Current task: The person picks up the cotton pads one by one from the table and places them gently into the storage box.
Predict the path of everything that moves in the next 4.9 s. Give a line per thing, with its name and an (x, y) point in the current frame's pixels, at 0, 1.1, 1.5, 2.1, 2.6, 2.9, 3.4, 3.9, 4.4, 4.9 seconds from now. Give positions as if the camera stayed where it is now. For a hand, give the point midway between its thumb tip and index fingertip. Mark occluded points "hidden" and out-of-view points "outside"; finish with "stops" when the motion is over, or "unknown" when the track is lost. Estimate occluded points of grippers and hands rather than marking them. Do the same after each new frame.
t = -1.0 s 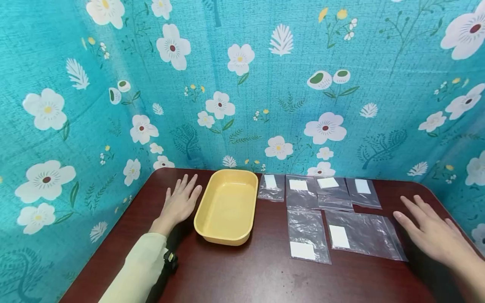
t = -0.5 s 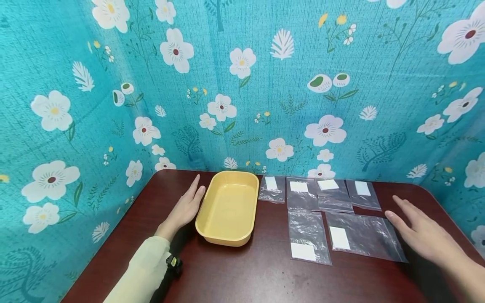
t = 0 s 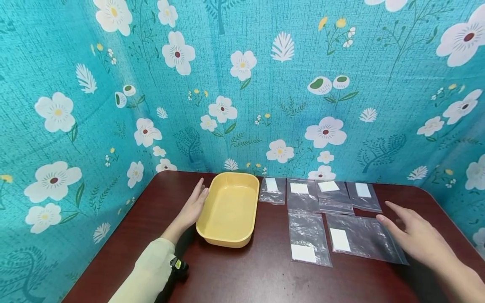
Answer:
clear zip bag with cotton pad: (365, 238) (365, 238) (365, 238) (365, 238) (365, 238) (365, 238) (356, 235) stops
right hand: (388, 211) (381, 213) (375, 215) (369, 220) (360, 226) (361, 232) (363, 235) (365, 236) stops

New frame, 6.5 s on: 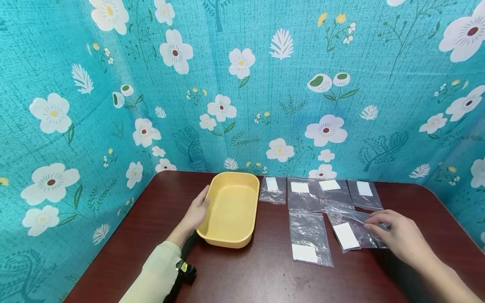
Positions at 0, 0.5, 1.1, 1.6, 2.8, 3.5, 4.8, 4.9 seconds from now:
clear zip bag with cotton pad: (358, 230) (356, 222) (353, 216) (351, 212) (314, 205) (289, 201) (236, 214) (235, 215)
right hand: (370, 229) (367, 221) (366, 213) (365, 210) (327, 200) (299, 195) (249, 205) (247, 206)

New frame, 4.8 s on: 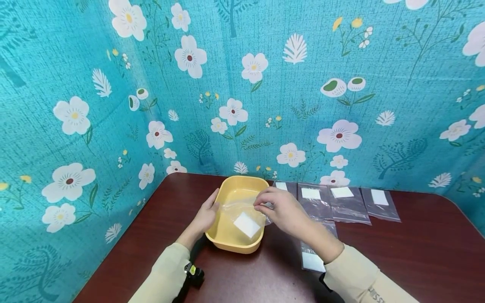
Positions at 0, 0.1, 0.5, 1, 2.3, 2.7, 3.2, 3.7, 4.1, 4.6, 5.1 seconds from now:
clear zip bag with cotton pad: (246, 218) (244, 219) (243, 222) (241, 224) (238, 225) (237, 223) stops
right hand: (259, 209) (257, 210) (254, 213) (251, 214) (245, 217) (244, 217) (244, 214) (259, 213) (276, 215) (303, 223) (318, 230)

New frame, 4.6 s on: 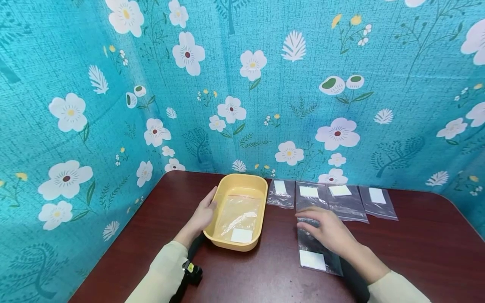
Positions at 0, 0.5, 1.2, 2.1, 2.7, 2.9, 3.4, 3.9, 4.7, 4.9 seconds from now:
clear zip bag with cotton pad: (315, 244) (315, 244) (315, 244) (317, 241) (318, 241) (318, 242) (318, 242) (315, 244) (297, 231) (291, 222)
right hand: (301, 221) (316, 228) (319, 233) (319, 232) (320, 235) (320, 235) (320, 233) (317, 232) (304, 220) (301, 214)

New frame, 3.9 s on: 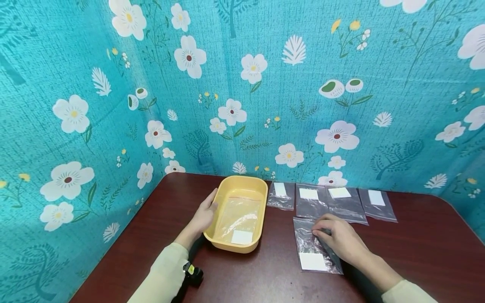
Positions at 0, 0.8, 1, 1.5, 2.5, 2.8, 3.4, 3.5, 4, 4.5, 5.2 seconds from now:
clear zip bag with cotton pad: (315, 244) (301, 232) (296, 223) (287, 214) (266, 211) (258, 210) (249, 210) (248, 210) (243, 210) (238, 203) (238, 207)
right hand: (317, 234) (305, 221) (302, 216) (293, 208) (272, 200) (263, 199) (254, 197) (252, 196) (246, 194) stops

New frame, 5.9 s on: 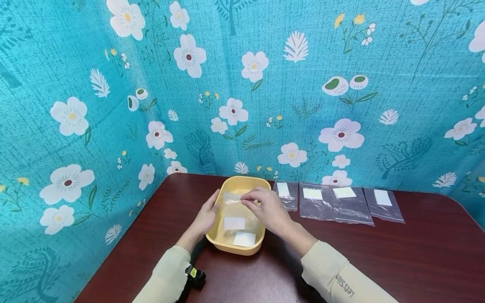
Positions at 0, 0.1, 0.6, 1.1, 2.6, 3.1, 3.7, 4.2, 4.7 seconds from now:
right hand: (245, 201) (245, 203) (246, 204) (246, 204) (336, 195) (366, 194) (384, 204) (383, 210) (380, 210)

